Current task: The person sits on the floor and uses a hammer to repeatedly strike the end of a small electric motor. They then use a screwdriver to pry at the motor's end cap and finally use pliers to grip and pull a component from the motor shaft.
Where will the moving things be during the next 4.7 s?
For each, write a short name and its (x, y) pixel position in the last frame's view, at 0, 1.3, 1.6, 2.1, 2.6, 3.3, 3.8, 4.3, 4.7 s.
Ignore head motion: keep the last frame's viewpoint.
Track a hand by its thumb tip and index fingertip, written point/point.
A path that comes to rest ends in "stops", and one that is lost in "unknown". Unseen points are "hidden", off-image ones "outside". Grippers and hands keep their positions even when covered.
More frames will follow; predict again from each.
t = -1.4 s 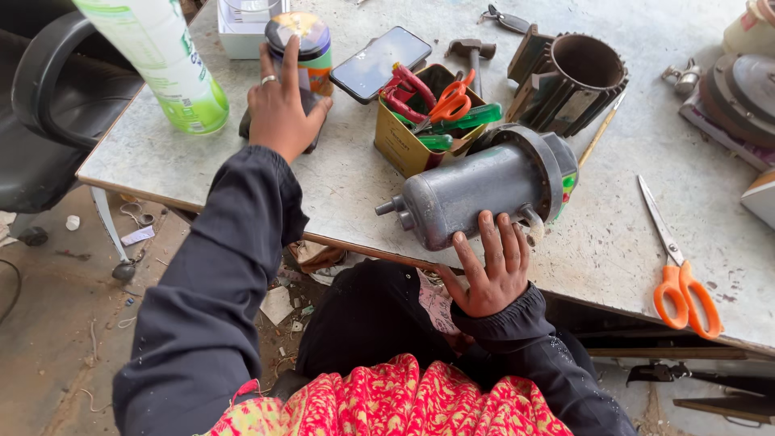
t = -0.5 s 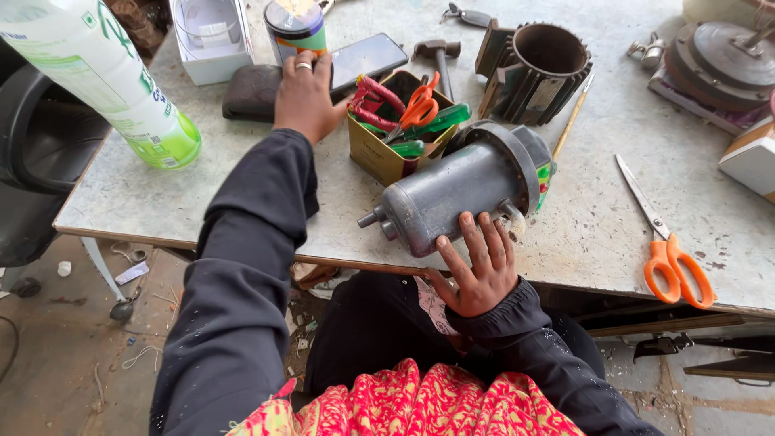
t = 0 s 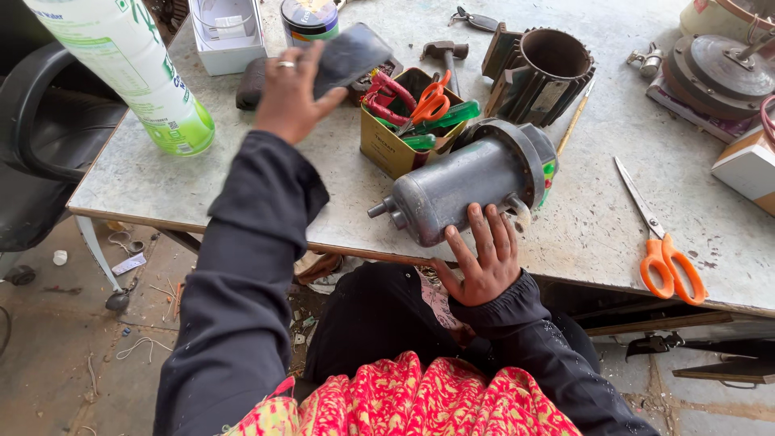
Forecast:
grey electric motor: (466, 184) (467, 185) (467, 189) (480, 191) (469, 194) (388, 191) (380, 192) (389, 200) (387, 212)
yellow tin of tools: (409, 127) (398, 127) (405, 126) (424, 133) (318, 169) (296, 158) stops
smartphone: (349, 58) (304, 75) stops
hexagonal wooden box of screws: (378, 75) (378, 75) (378, 75) (378, 75) (378, 75) (378, 75) (396, 87) (477, 185) (477, 185)
left hand: (340, 96)/(315, 46) (352, 104)/(362, 88) (364, 111)/(374, 105) (421, 172)/(405, 128) (308, 186)/(273, 160) (382, 246)/(335, 183) (379, 246)/(323, 185) (383, 262)/(333, 188) (372, 270)/(338, 197)
right hand: (436, 258)/(450, 227) (500, 221)/(506, 211) (503, 227)/(511, 219) (514, 227)/(521, 223) (498, 226)/(506, 217) (425, 117)/(421, 83) (391, 115)/(399, 86) (467, 115)/(479, 101) (476, 120)/(478, 105)

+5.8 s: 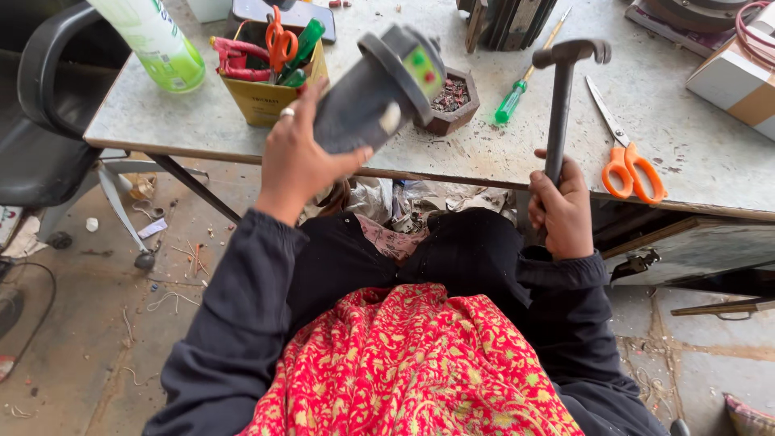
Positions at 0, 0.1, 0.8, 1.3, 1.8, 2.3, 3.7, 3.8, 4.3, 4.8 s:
grey electric motor: (373, 97) (375, 86) (369, 76) (381, 65) (402, 68) (420, 62) (489, 61) (487, 57) (450, 72) (480, 73)
claw hammer: (561, 109) (561, 120) (538, 123) (539, 121) (547, 104) (567, 113) (576, 110) (580, 107) (638, 159) (637, 103)
left hand: (367, 154)/(324, 80) (369, 140)/(320, 69) (364, 96)/(319, 45) (365, 26)/(363, 9) (398, 34)/(404, 17) (434, 86)/(383, 29) (485, 102)/(451, 12) (480, 101)/(451, 14) (444, 112)/(414, 36) (451, 127)/(439, 31)
right hand: (536, 173)/(539, 154) (538, 180)/(538, 160) (524, 184)/(529, 157) (524, 182)/(529, 156) (557, 158)/(567, 126) (456, 136)/(471, 101) (584, 157)/(604, 136) (593, 153)/(615, 128) (603, 204)/(625, 167) (606, 162)/(660, 112)

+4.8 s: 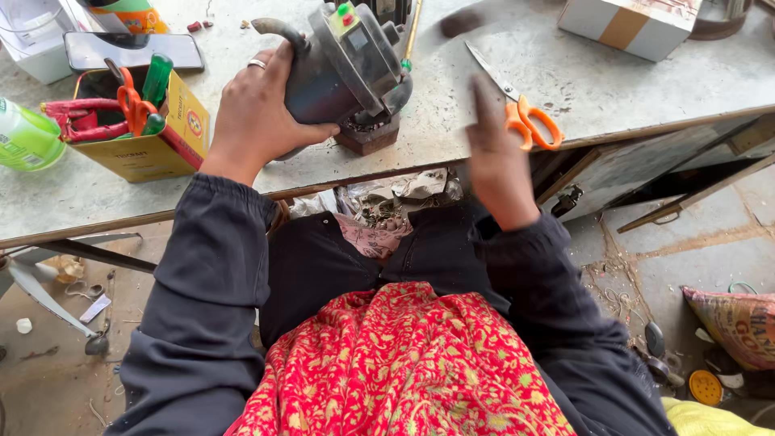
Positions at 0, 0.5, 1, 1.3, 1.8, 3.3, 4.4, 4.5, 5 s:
claw hammer: (475, 67) (480, 42) (531, 44) (444, 104) (453, 55) (460, 62) (603, 43) (430, 86) (397, 97)
left hand: (331, 133)/(284, 45) (330, 130)/(291, 52) (330, 139)/(285, 62) (333, 132)/(286, 56) (330, 136)/(280, 63) (333, 135)/(288, 61) (333, 139)/(284, 65) (332, 136)/(286, 62) (334, 136)/(288, 69)
right hand: (472, 126)/(494, 70) (483, 93)/(498, 40) (511, 100)/(540, 41) (453, 149)/(458, 100) (471, 69)/(468, 56) (472, 82)/(475, 70) (576, 127)/(546, 114) (456, 164)/(480, 103) (436, 156)/(443, 116)

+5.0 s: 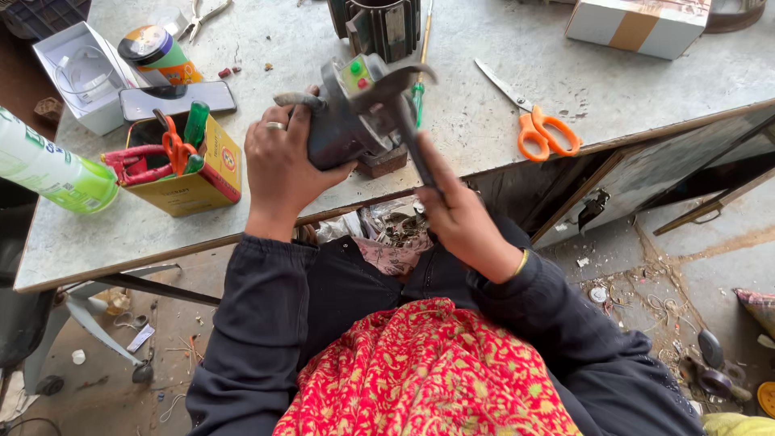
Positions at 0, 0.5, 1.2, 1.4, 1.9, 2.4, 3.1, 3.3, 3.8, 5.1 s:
grey electric motor: (351, 115) (348, 110) (346, 116) (345, 118) (345, 120) (336, 96) (334, 109) (334, 111) (329, 103) (326, 93)
claw hammer: (407, 124) (411, 129) (427, 116) (631, 75) (639, 99) (462, 145) (544, 64) (404, 113) (368, 133) (446, 133)
left hand: (351, 164)/(306, 107) (349, 162)/(308, 94) (346, 176)/(300, 99) (347, 172)/(298, 99) (345, 167)/(296, 101) (348, 143)/(285, 86) (319, 157)/(286, 96) (321, 156)/(289, 93) (320, 149)/(288, 89) (332, 142)/(282, 71)
right hand: (448, 175)/(453, 137) (436, 210)/(437, 170) (448, 189)/(458, 131) (499, 169)/(548, 92) (514, 164)/(520, 138) (463, 212)/(483, 158) (512, 177)/(552, 118) (442, 189)/(455, 140) (401, 202)/(396, 152) (464, 187)/(463, 148)

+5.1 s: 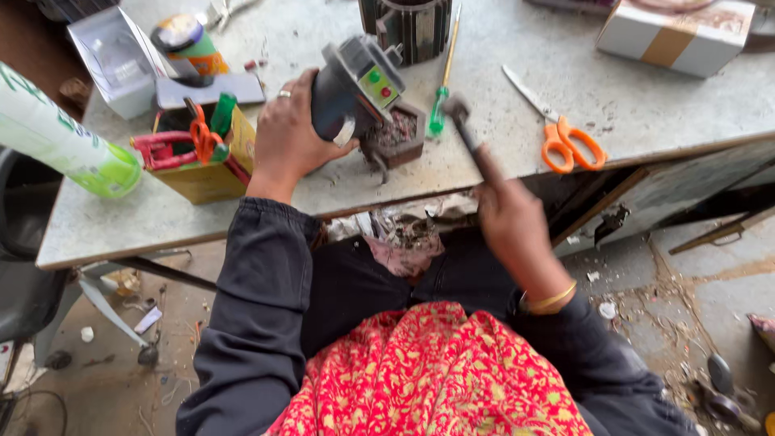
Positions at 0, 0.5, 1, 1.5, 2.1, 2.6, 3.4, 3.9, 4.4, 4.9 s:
grey electric motor: (352, 92) (358, 100) (361, 105) (357, 98) (367, 97) (364, 100) (368, 93) (378, 96) (367, 86) (364, 91)
claw hammer: (470, 140) (495, 127) (481, 146) (406, 134) (529, 84) (633, 82) (453, 116) (507, 182) (471, 192) (675, 118)
left hand: (353, 141)/(311, 68) (356, 149)/(320, 72) (361, 157)/(315, 89) (357, 151)/(316, 94) (360, 148)/(320, 85) (360, 153)/(318, 91) (367, 148)/(318, 85) (368, 149)/(325, 85) (368, 142)/(317, 66) (354, 151)/(319, 72)
right hand: (484, 196)/(486, 156) (510, 171)/(517, 135) (488, 204)/(506, 157) (441, 185)/(440, 137) (498, 149)/(509, 109) (637, 141)/(587, 117) (454, 183)/(467, 133) (501, 232)/(514, 189) (472, 240)/(480, 202) (630, 177)/(618, 169)

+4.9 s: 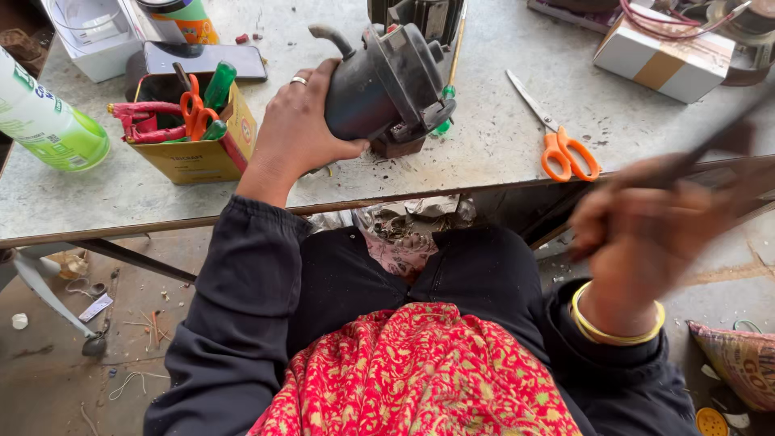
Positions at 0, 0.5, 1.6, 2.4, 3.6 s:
grey electric motor: (379, 87) (363, 99) (380, 96) (379, 106) (370, 114)
claw hammer: (708, 145) (704, 135) (736, 100) (506, 175) (502, 184)
left hand: (363, 149)/(334, 61) (357, 148)/(321, 75) (361, 150)/(336, 73) (366, 163)/(323, 98) (352, 159)/(324, 91)
right hand: (659, 200)/(643, 190) (636, 176)/(652, 156) (560, 152)/(615, 116) (497, 229)/(518, 185) (494, 231)/(517, 190)

